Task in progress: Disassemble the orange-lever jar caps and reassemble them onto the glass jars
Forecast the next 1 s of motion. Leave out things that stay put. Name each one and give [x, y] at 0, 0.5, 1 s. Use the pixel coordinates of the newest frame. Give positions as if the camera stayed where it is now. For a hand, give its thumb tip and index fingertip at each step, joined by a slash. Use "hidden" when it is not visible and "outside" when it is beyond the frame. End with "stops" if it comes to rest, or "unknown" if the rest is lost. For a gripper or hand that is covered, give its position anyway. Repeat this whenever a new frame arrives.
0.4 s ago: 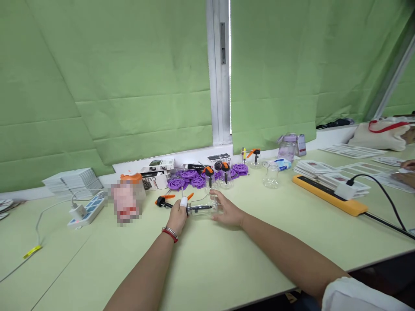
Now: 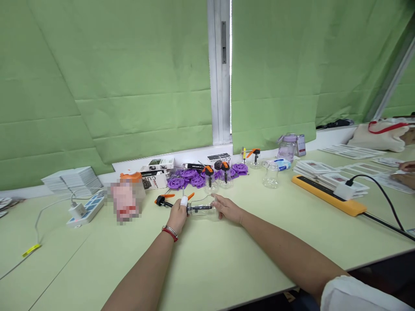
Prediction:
right hand: [213, 203]/[211, 193] [215, 198]/[212, 205] [215, 198]/[210, 204]

